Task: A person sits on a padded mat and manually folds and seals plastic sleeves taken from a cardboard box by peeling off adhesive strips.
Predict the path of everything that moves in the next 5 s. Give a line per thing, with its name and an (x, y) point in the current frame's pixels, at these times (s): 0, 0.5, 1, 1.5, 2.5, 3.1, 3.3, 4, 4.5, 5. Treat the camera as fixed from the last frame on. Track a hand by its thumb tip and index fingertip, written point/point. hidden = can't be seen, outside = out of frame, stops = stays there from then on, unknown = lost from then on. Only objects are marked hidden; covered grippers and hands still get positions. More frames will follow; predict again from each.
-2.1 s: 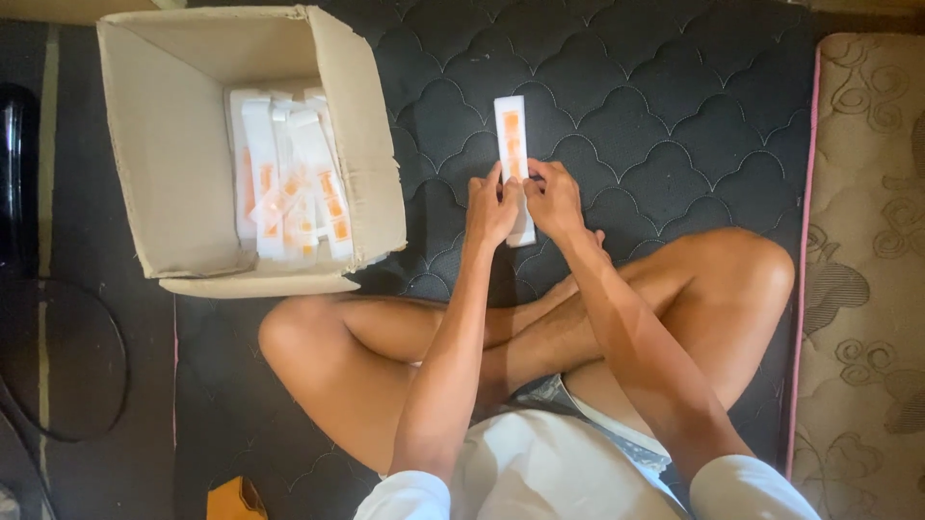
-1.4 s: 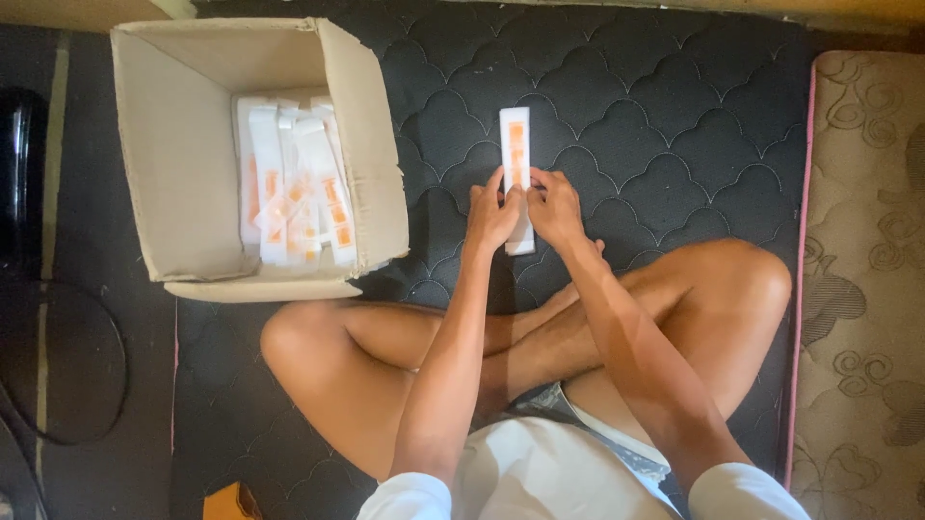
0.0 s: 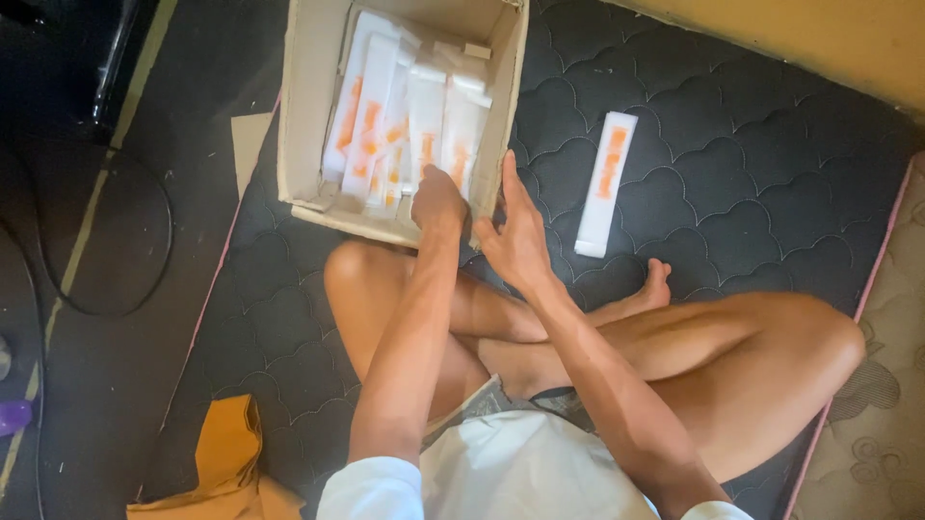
translucent plastic sleeve with orange print: hidden (403, 107) (519, 157) (537, 209) (581, 213) (590, 222) (584, 230) (643, 219) (605, 233) (582, 232)
left hand: (456, 201)/(436, 184) (427, 148)/(422, 147) (560, 178)/(559, 178) (591, 216)/(577, 166) (524, 205)/(535, 187) (640, 212)/(646, 177) (646, 211)/(640, 217) (577, 221)/(583, 223) (540, 234)/(546, 226) (620, 270)/(614, 208)
right hand: (487, 226)/(512, 152) (465, 197)/(490, 132) (601, 192)/(593, 192) (608, 222)/(598, 205) (652, 202)/(643, 188) (658, 218)/(645, 207) (681, 210)/(650, 194) (597, 231)/(600, 217) (661, 240)/(651, 206) (637, 226)/(625, 216)

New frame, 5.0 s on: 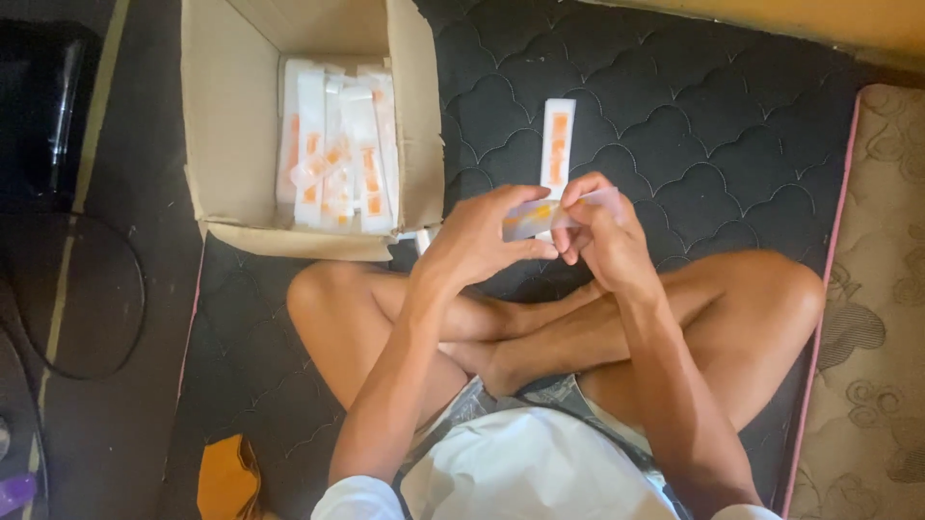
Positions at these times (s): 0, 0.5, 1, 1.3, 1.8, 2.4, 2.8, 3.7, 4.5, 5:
translucent plastic sleeve with orange print: (520, 222) (511, 216) (513, 212) (517, 214) (521, 228) (514, 215) (513, 225) (507, 227) (524, 230) (531, 190)
left hand: (559, 254)/(547, 194) (532, 239)/(539, 191) (516, 214)/(519, 200) (489, 211)/(493, 207) (507, 218)/(513, 216) (470, 214)/(477, 214) (525, 219)/(503, 185) (522, 241)/(512, 212) (543, 214)/(549, 211) (466, 202)/(472, 195)
right hand: (574, 207)/(562, 199) (590, 198)/(580, 179) (617, 202)/(606, 188) (617, 202)/(610, 189) (544, 220)/(538, 184) (584, 207)/(567, 192) (589, 203)/(580, 187) (585, 214)/(574, 202) (561, 175)/(558, 176) (621, 158)/(614, 169)

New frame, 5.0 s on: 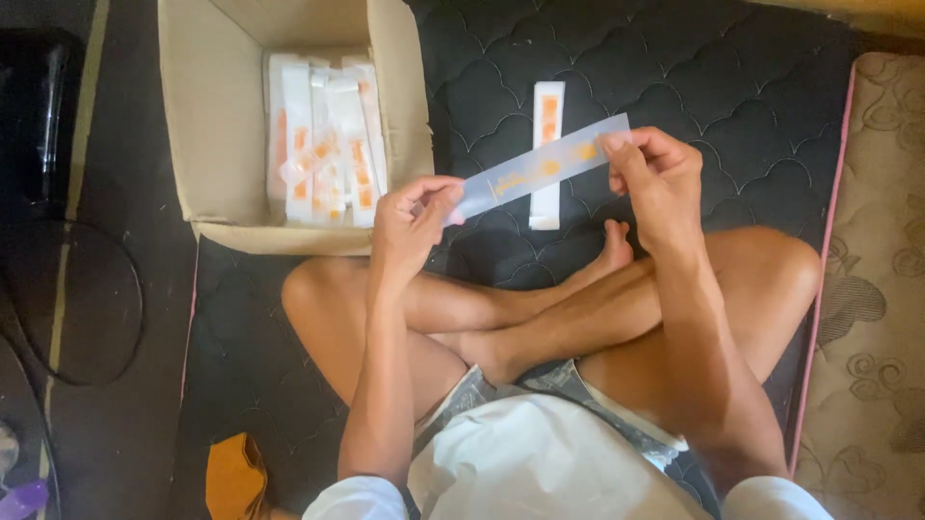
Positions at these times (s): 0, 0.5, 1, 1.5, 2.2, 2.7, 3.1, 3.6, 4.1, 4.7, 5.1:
translucent plastic sleeve with orange print: (520, 175) (543, 195) (518, 198) (525, 176) (502, 203) (528, 207) (537, 207) (572, 196) (580, 180) (551, 183) (566, 178)
left hand: (455, 191)/(461, 183) (485, 201)/(491, 195) (457, 213)/(451, 187) (439, 192)/(435, 175) (511, 209)/(514, 194) (523, 217)/(540, 202) (528, 205)/(533, 189) (480, 220)/(486, 216) (470, 192)/(479, 190) (451, 199)/(461, 195) (466, 207)/(477, 205)
right hand: (610, 138)/(604, 149) (523, 194)/(517, 185) (600, 170)/(591, 160) (612, 168)/(605, 160) (526, 205)/(518, 182) (532, 206)/(517, 195) (549, 206)/(546, 170) (650, 155)/(649, 149) (665, 161)/(667, 159) (576, 176)/(559, 172) (601, 160)/(584, 166)

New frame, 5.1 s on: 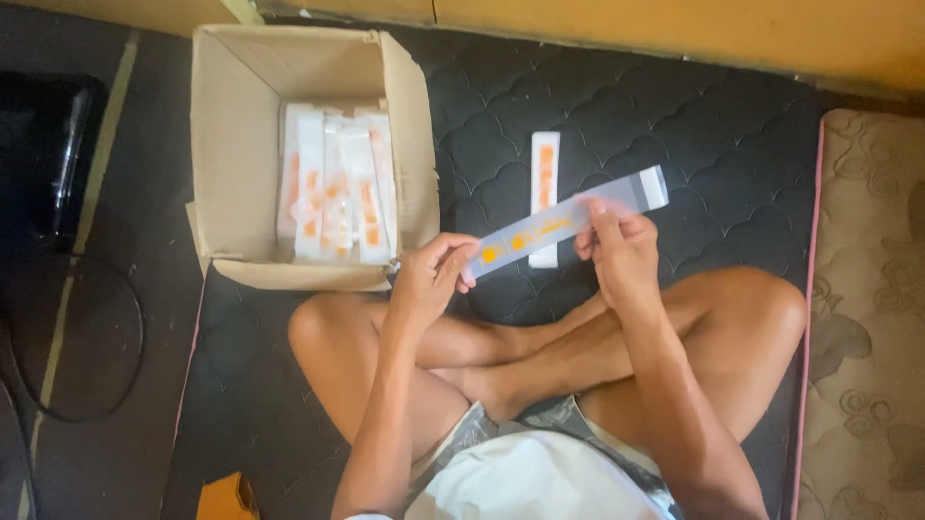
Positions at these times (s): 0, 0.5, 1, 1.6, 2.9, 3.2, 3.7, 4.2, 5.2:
translucent plastic sleeve with orange print: (564, 220) (551, 226) (567, 212) (540, 225) (548, 212) (542, 218) (541, 233) (553, 238) (551, 234)
left hand: (471, 245)/(481, 243) (557, 234)/(553, 221) (485, 226)/(493, 228) (462, 240)/(470, 246) (438, 244)/(461, 210) (553, 253)/(531, 194) (527, 240)/(532, 234) (532, 266)/(533, 264) (472, 252)/(479, 250)
right hand: (596, 203)/(580, 209) (578, 215)/(566, 240) (608, 203)/(592, 212) (602, 201)/(582, 195) (635, 198)/(650, 164) (576, 229)/(578, 182) (577, 230)/(557, 203) (592, 194)/(579, 189) (557, 241)/(535, 259)

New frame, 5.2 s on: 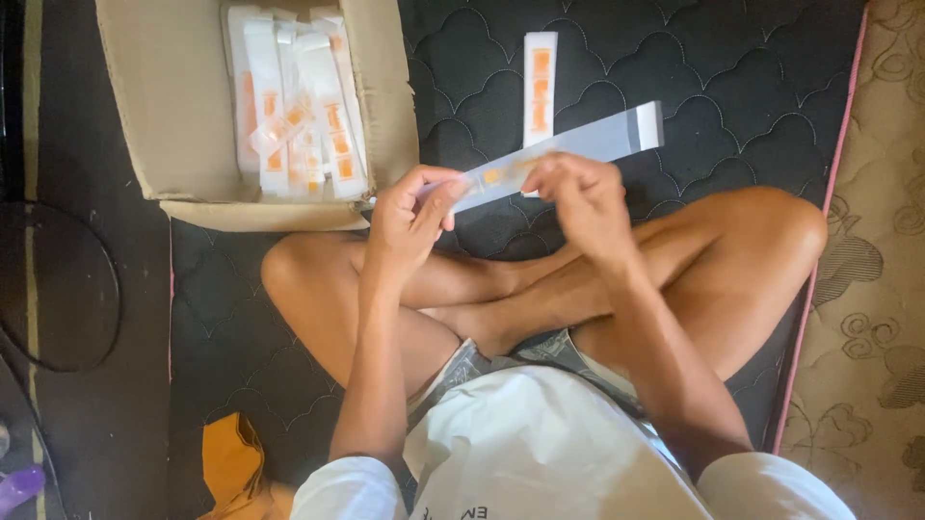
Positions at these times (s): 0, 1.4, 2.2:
translucent plastic sleeve with orange print: (546, 157) (488, 188) (531, 169)
left hand: (454, 183)/(463, 180) (443, 149)/(528, 158) (513, 193)/(541, 204)
right hand: (553, 166)/(527, 188) (545, 132)/(531, 96) (580, 99)/(575, 106)

